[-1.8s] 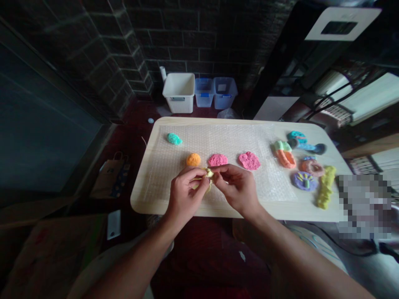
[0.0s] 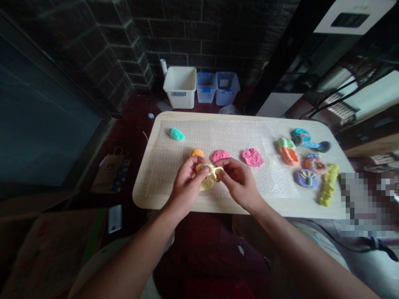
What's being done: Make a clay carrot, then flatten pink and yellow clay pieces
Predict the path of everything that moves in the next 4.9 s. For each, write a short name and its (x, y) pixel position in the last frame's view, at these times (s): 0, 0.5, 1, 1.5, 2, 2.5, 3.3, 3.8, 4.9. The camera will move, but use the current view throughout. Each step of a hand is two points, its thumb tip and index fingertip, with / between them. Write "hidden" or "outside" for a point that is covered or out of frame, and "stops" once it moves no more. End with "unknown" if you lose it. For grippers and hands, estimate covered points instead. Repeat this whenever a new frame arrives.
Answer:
left hand: (211, 167)/(205, 163) (216, 173)/(209, 163) (218, 174)/(215, 175) (215, 171)/(212, 162) (217, 176)/(215, 173) (212, 167)/(208, 167) (214, 174)/(213, 173) (215, 171)/(210, 163) (216, 172)/(215, 171)
right hand: (213, 172)/(213, 168) (211, 179)/(210, 177) (215, 171)/(214, 177) (211, 179)/(211, 170) (213, 175)/(217, 173) (209, 180)/(214, 166) (212, 175)/(213, 178) (221, 166)/(224, 160) (212, 177)/(214, 176)

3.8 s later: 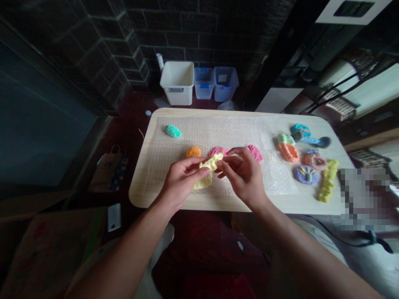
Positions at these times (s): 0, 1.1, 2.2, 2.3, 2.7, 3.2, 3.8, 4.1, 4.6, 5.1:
pale yellow clay piece: (211, 163) (209, 168) (210, 173) (206, 169) (208, 168) (209, 174) (211, 169) (214, 167) (209, 167) (212, 170)
left hand: (212, 169)/(208, 160) (213, 169)/(212, 169) (212, 168)/(212, 169) (210, 164)/(209, 164) (214, 171)/(209, 169) (212, 176)/(213, 168) (213, 171)/(208, 166) (211, 170)/(210, 162) (216, 172)/(214, 168) (213, 172)/(211, 169)
right hand: (218, 164)/(222, 157) (209, 175)/(212, 174) (213, 172)/(213, 170) (213, 170)/(213, 166) (208, 178)/(209, 170) (209, 179)/(209, 178) (209, 179)/(208, 166) (214, 170)/(208, 171) (212, 171)/(207, 166) (209, 180)/(212, 188)

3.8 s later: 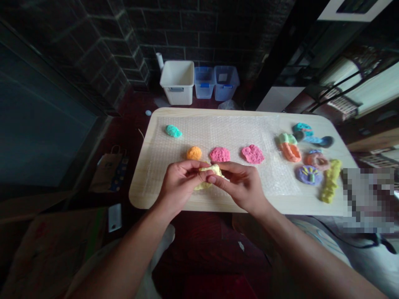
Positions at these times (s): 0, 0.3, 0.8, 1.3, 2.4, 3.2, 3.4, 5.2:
left hand: (214, 172)/(209, 166) (212, 171)/(211, 162) (217, 173)/(215, 169) (214, 173)/(212, 169) (214, 170)/(213, 164) (217, 170)/(213, 167) (213, 167)/(211, 161) (186, 144)/(215, 134)
right hand: (210, 180)/(209, 167) (215, 171)/(209, 172) (213, 172)/(208, 166) (210, 181)/(213, 189) (213, 175)/(212, 178) (207, 178)/(206, 169) (213, 170)/(208, 171) (172, 176)/(176, 130)

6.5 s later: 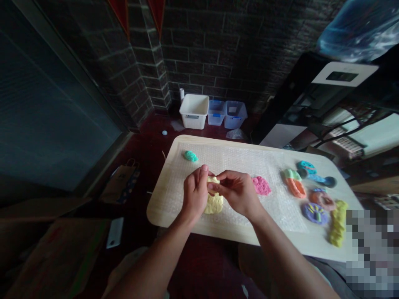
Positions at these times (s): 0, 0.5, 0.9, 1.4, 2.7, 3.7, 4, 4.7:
pale yellow clay piece: (213, 180) (209, 184) (201, 183) hidden (217, 198) hidden hidden hidden
left hand: (206, 164)/(212, 176) (209, 163)/(204, 185) (199, 162)/(217, 166) (206, 173)/(233, 181) (204, 167)/(225, 178) (208, 170)/(236, 178) (209, 175)/(236, 184) (207, 171)/(225, 179)
right hand: (208, 186)/(213, 185) (206, 187)/(210, 188) (203, 192)/(201, 190) (201, 193)/(200, 195) (224, 173)/(212, 172) (204, 186)/(204, 198) (208, 189)/(208, 207) (208, 183)/(207, 198)

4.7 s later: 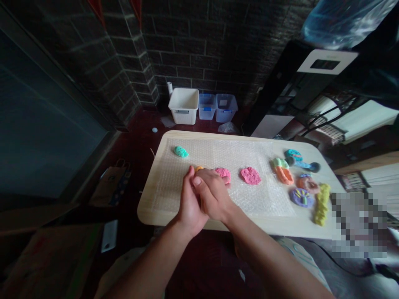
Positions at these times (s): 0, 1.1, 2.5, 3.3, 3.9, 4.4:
pale yellow clay piece: hidden (202, 194) (209, 184) (212, 188) stops
left hand: (194, 165)/(213, 173) (184, 160)/(212, 165) (206, 167)/(205, 182) (208, 168)/(209, 183) (208, 169)/(209, 183) (212, 173)/(210, 183)
right hand: (195, 177)/(196, 193) (216, 175)/(200, 159) (210, 173)/(214, 187) (213, 171)/(217, 185) (211, 170)/(214, 185) (214, 170)/(218, 185)

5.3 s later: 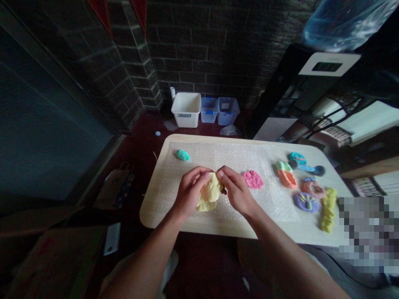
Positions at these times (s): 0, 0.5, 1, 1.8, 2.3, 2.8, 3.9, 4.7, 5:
left hand: (211, 172)/(214, 176) (213, 174)/(214, 179) (211, 174)/(210, 178) (210, 172)/(211, 184) (209, 172)/(208, 188) (212, 172)/(214, 183) (207, 170)/(208, 186) (211, 170)/(209, 185) (217, 175)/(215, 184)
right hand: (217, 171)/(219, 185) (214, 174)/(218, 186) (211, 177)/(215, 184) (213, 174)/(216, 189) (219, 168)/(217, 186) (212, 173)/(212, 186) (214, 174)/(214, 190) (207, 181)/(208, 193) (215, 173)/(215, 184)

